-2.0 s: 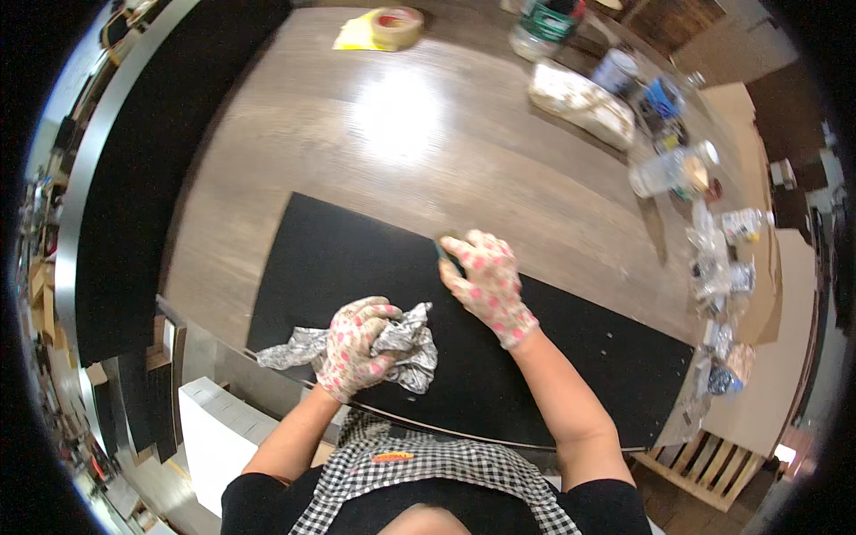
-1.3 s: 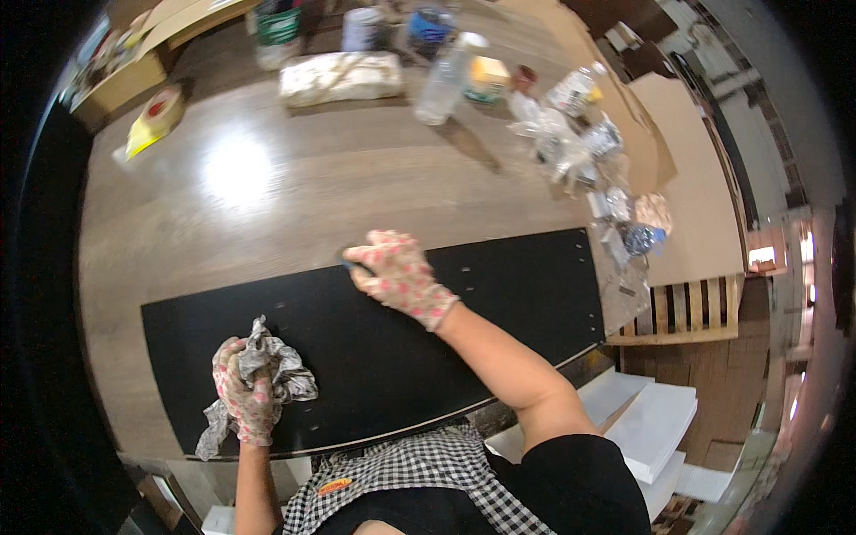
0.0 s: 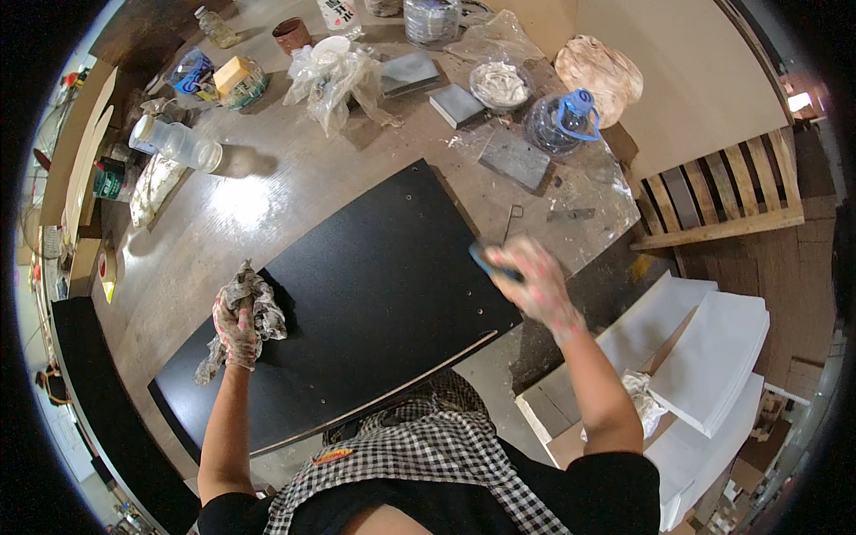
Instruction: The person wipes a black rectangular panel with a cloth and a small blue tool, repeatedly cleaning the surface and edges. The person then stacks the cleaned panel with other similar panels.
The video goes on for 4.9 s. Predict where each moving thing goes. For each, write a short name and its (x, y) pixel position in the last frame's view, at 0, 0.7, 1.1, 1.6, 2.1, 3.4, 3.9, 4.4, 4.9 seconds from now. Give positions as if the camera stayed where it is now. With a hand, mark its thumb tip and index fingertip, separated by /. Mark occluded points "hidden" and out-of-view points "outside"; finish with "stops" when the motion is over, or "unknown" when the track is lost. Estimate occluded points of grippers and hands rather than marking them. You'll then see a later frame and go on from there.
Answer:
gray patterned cloth: (254, 310) (256, 290) (264, 280) (275, 285) (278, 281) (278, 272) (283, 269) (285, 268) (239, 300)
small blue sanding block: (490, 262) (535, 322) (509, 316) (479, 329) (495, 306) (517, 285) (473, 313) (509, 290) (419, 345)
left hand: (244, 301)/(235, 285) (242, 282)/(233, 268) (251, 271)/(236, 257) (265, 275)/(250, 249) (267, 274)/(254, 247) (268, 263)/(259, 243) (275, 258)/(263, 236) (277, 258)/(265, 235) (230, 293)/(218, 277)
right hand: (496, 281)/(493, 258) (524, 339)/(552, 309) (501, 330)/(526, 301) (469, 333)/(494, 313) (488, 314)/(507, 294) (510, 288)/(534, 268) (468, 320)/(484, 299) (502, 298)/(524, 274) (413, 354)/(424, 333)

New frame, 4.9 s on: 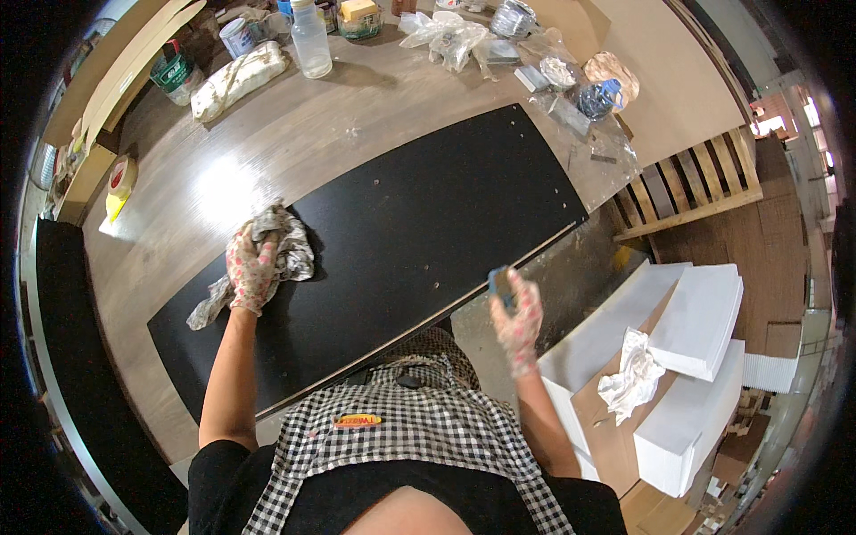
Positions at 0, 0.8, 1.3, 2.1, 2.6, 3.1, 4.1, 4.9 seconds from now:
gray patterned cloth: (278, 250) (240, 261) (252, 253) (193, 319) (193, 319) (193, 322) (183, 322) (347, 312)
small blue sanding block: (502, 286) (409, 343) (350, 384) (236, 434) (225, 434) (284, 414) (336, 385) (601, 227)
left hand: (270, 239)/(255, 221) (230, 247)/(217, 243) (239, 246)/(223, 239) (184, 309)/(171, 290) (182, 309)/(170, 288) (178, 313)/(169, 294) (169, 318)/(164, 300) (360, 334)/(351, 281)
right hand: (492, 299)/(511, 271) (414, 356)/(407, 325) (364, 393)/(344, 372) (250, 438)/(225, 424) (244, 438)/(221, 428) (296, 428)/(274, 412) (337, 390)/(331, 368) (596, 234)/(608, 221)

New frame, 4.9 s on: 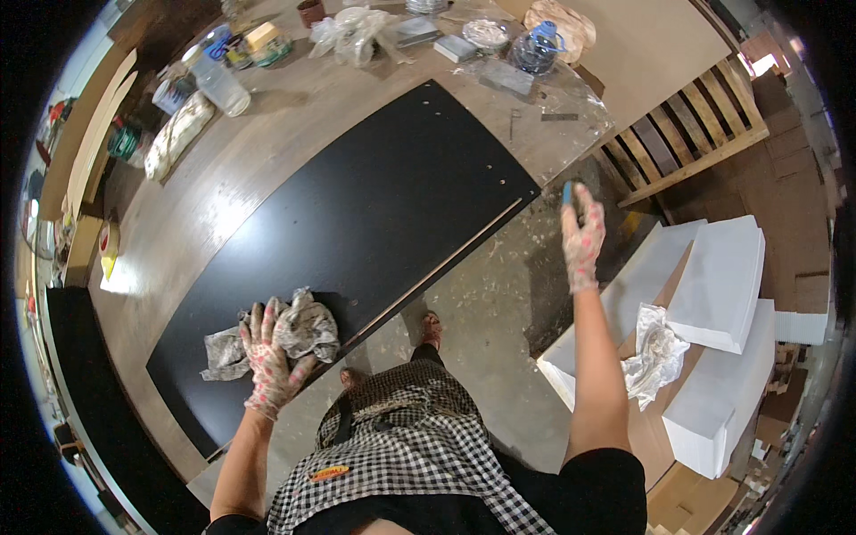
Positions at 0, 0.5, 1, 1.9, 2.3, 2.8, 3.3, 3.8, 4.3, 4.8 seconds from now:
gray patterned cloth: (292, 334) (489, 177) (253, 414) (243, 356) (283, 304) (226, 305) (143, 409) (193, 428) (241, 379) (197, 424)
small blue sanding block: (570, 198) (557, 302) (408, 272) (435, 228) (387, 200) (433, 176) (426, 176) (412, 184) (400, 180) (388, 175)
left hand: (309, 354)/(289, 305) (526, 228)/(542, 189) (283, 423)/(274, 402) (272, 362)/(241, 340) (321, 324)/(293, 288) (245, 319)/(217, 291) (160, 422)/(154, 416) (213, 444)/(202, 441) (262, 407)/(234, 395) (231, 422)/(196, 400)
right hand: (565, 208)/(578, 190) (553, 314)/(562, 294) (417, 292)/(411, 259) (443, 244)/(438, 211) (395, 210)/(390, 184) (435, 165)/(435, 160) (426, 166)/(425, 160) (409, 175)/(408, 162) (399, 172)/(395, 161) (389, 169)/(384, 158)

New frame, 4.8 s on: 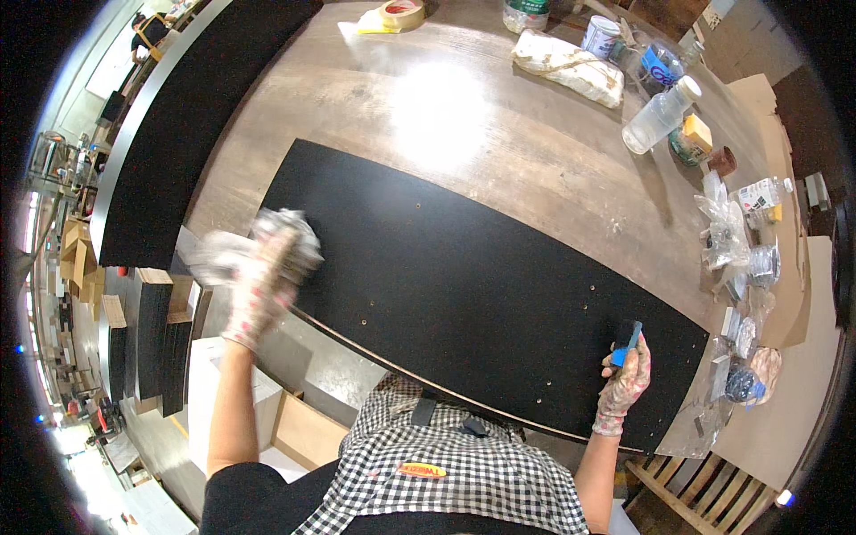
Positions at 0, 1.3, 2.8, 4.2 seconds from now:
gray patterned cloth: (261, 250) (301, 245) (456, 321) (563, 374)
small blue sanding block: (626, 346) (633, 315) (310, 155) (677, 428)
left hand: (292, 288)/(289, 237) (300, 238)/(297, 221) (517, 371)/(539, 362) (574, 429)/(623, 411)
right hand: (634, 351)/(637, 332) (636, 320)/(642, 305) (316, 164)/(319, 153) (673, 440)/(689, 419)

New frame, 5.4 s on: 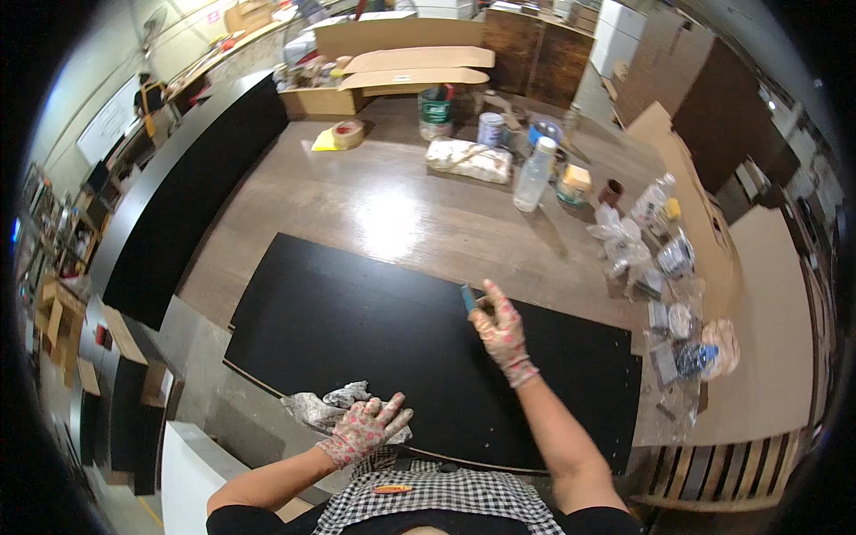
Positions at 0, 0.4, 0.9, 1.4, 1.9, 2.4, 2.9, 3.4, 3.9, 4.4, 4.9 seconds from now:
gray patterned cloth: (341, 409) (300, 333) (392, 223) (396, 251) (387, 334) (325, 338) (325, 354) (330, 379) (340, 391) (335, 381) (337, 356)
small blue sanding block: (471, 300) (771, 385) (665, 429) (645, 400) (571, 323) (336, 250) (327, 247) (292, 281) (259, 353) (304, 264) (412, 273)
black rectangular panel: (417, 358) (466, 379) (485, 324) (468, 371) (431, 361) stops
left hand: (386, 430)/(411, 412) (345, 378)/(380, 365) (437, 229)/(424, 219) (408, 204)/(410, 212) (394, 312)/(395, 288) (331, 341)/(332, 313) (350, 359)/(358, 327) (372, 382)/(380, 341) (382, 405)/(399, 363) (365, 392)/(381, 359) (346, 367)/(362, 337)
right hand: (470, 315)/(482, 285) (763, 423)/(791, 351) (653, 443)/(682, 431) (639, 406)/(658, 401) (569, 331)/(578, 318) (336, 261)/(340, 249) (337, 257)/(334, 241) (302, 291)/(296, 277) (276, 344)/(267, 338) (313, 275)/(306, 261) (412, 279)/(416, 266)

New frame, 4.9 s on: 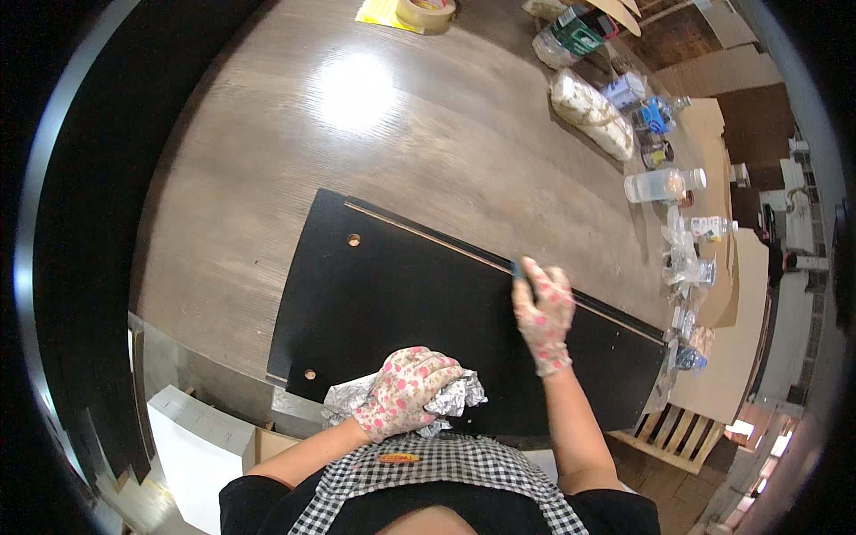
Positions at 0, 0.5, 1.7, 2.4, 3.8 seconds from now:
gray patterned cloth: (425, 397) (434, 392) (538, 321) (524, 320) (492, 355)
small blue sanding block: (519, 272) (565, 295) (658, 337) (664, 341) (615, 313)
left hand: (439, 408)/(462, 373) (433, 409)/(455, 371) (553, 329)/(534, 290) (537, 314)/(527, 286) (504, 355)/(498, 330)
right hand: (519, 281)/(524, 262) (565, 297)/(569, 284) (658, 335)/(659, 335) (662, 343)/(669, 339) (615, 320)/(618, 309)

